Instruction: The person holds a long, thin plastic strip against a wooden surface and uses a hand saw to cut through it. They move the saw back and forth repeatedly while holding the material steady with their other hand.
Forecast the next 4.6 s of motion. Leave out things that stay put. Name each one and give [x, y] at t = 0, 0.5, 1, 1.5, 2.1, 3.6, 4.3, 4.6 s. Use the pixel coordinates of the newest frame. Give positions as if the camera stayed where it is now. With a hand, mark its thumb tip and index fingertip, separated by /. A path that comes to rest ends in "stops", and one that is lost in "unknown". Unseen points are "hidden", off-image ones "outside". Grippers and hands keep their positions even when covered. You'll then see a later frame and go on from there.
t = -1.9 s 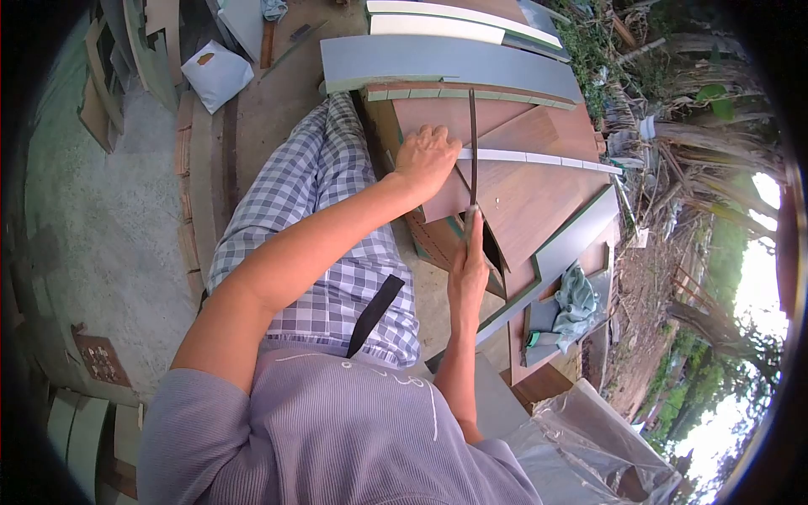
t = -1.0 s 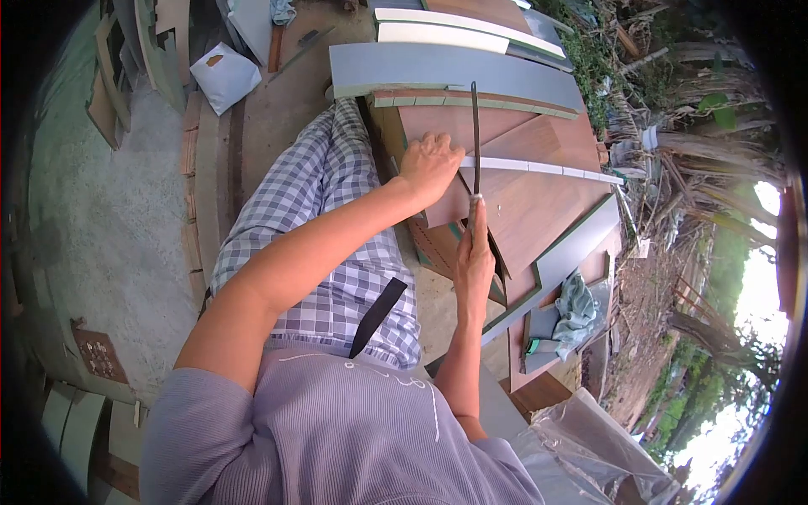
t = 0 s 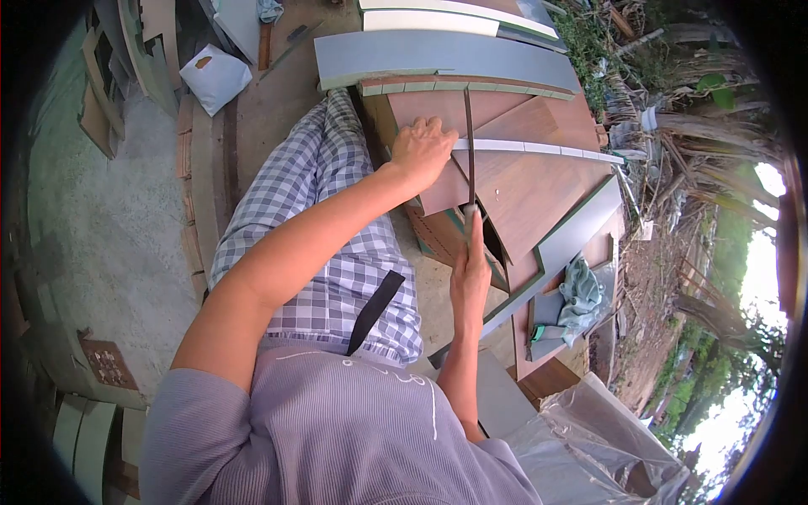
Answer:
hand saw with wrapped handle: [472, 169] [472, 199] [470, 160] [467, 130] [468, 128] [469, 156] [468, 159] [469, 183]
right hand: [466, 244]/[482, 212] [464, 273]/[479, 241] [462, 236]/[478, 201] [463, 204]/[477, 168] [460, 205]/[477, 169] [463, 230]/[479, 195] [461, 234]/[475, 201] [457, 257]/[475, 225]

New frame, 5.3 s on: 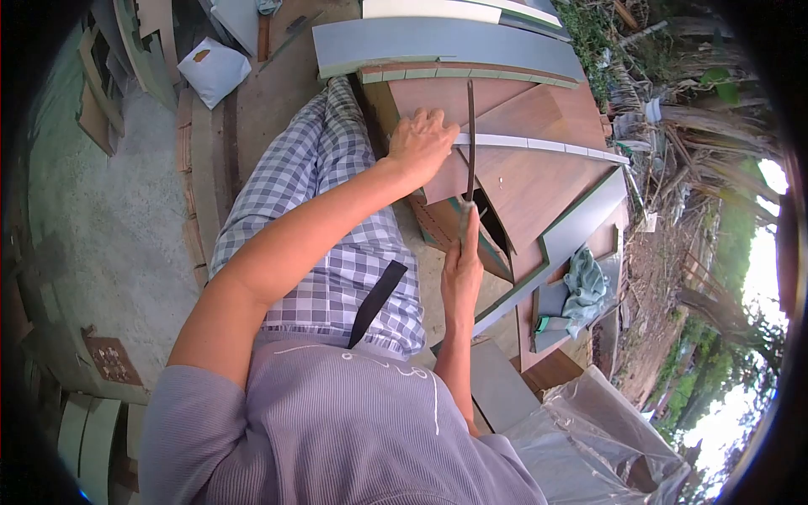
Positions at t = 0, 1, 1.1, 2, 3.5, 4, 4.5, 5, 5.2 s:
hand saw with wrapped handle: [472, 165] [471, 174] [471, 197] [471, 161] [452, 163] [451, 163] [452, 163] [450, 155] [450, 172]
left hand: [447, 152]/[444, 136] [444, 147]/[442, 130] [445, 148]/[443, 131] [415, 140]/[408, 123] [423, 153]/[419, 134] stops
right hand: [458, 242]/[479, 207] [459, 251]/[477, 217] [458, 272]/[476, 238] [456, 239]/[477, 204] [442, 246]/[462, 206] [438, 246]/[460, 205] [438, 245]/[460, 204] [438, 237]/[459, 197] [438, 257]/[457, 217]

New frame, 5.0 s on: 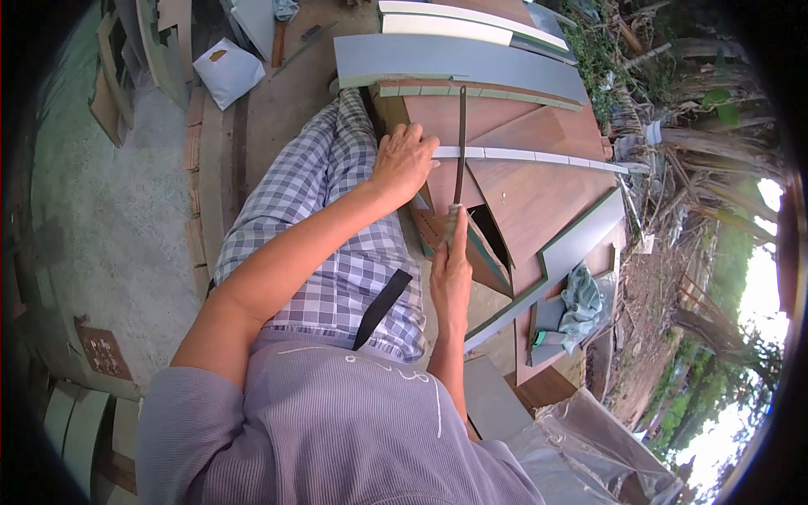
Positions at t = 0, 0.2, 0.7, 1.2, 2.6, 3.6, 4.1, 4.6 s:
hand saw with wrapped handle: [460, 170] [458, 187] [459, 173] [460, 162] [457, 186] [457, 201] [455, 189] [456, 176]
right hand: [444, 248]/[466, 211] [443, 267]/[463, 230] [444, 249]/[466, 213] [442, 238]/[463, 202] [437, 263]/[459, 228] [439, 276]/[459, 242] [441, 265]/[462, 229] [442, 252]/[464, 216]

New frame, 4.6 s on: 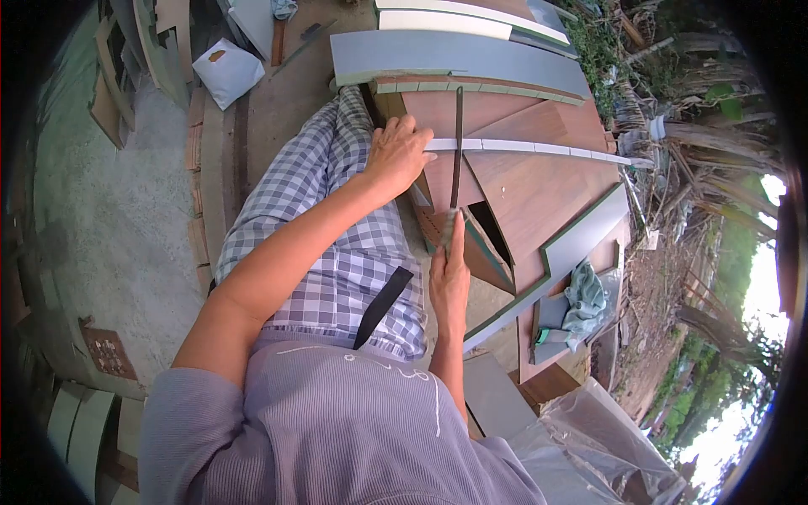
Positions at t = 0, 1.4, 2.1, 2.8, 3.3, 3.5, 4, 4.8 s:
hand saw with wrapped handle: [456, 173] [485, 173] [484, 148] [483, 160] [480, 140] [484, 195] [554, 184] [500, 189]
long thin white notched strip: [518, 146] [518, 146] [521, 146] [520, 144] [528, 143] [530, 142] [518, 132] [505, 130]
left hand: [430, 158]/[425, 140] [430, 161]/[426, 141] [459, 155]/[458, 143] [459, 154]/[455, 142] [457, 149]/[454, 138] [457, 148]/[454, 135] [423, 129]/[415, 114] [475, 134]/[476, 127]
right hand: [442, 250]/[465, 213] [474, 244]/[496, 211] [478, 224]/[495, 188] [481, 239]/[494, 201] [479, 217]/[490, 177] [477, 272]/[495, 235] [509, 260]/[548, 238] [484, 265]/[504, 233]

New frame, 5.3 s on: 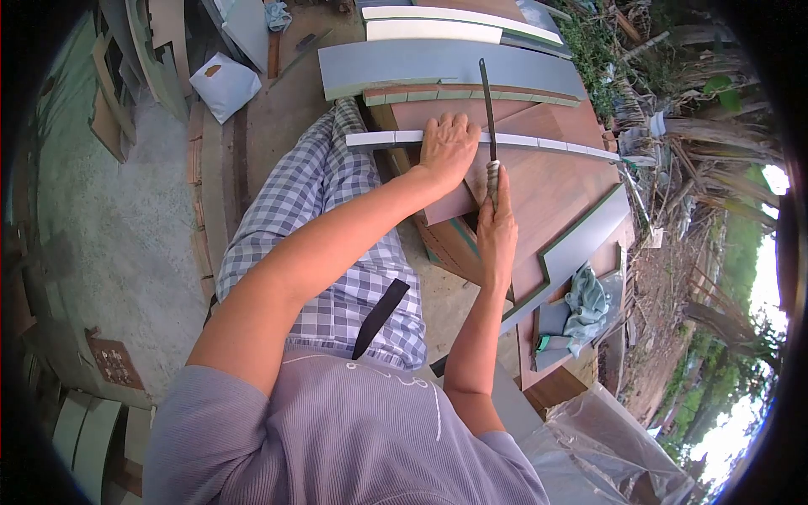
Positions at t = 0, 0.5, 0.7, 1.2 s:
hand saw with wrapped handle: [491, 133] [492, 190] [492, 135] [489, 201]
right hand: [488, 202]/[505, 170] [482, 263]/[502, 231] [488, 205]/[504, 172] [477, 274]/[499, 243]

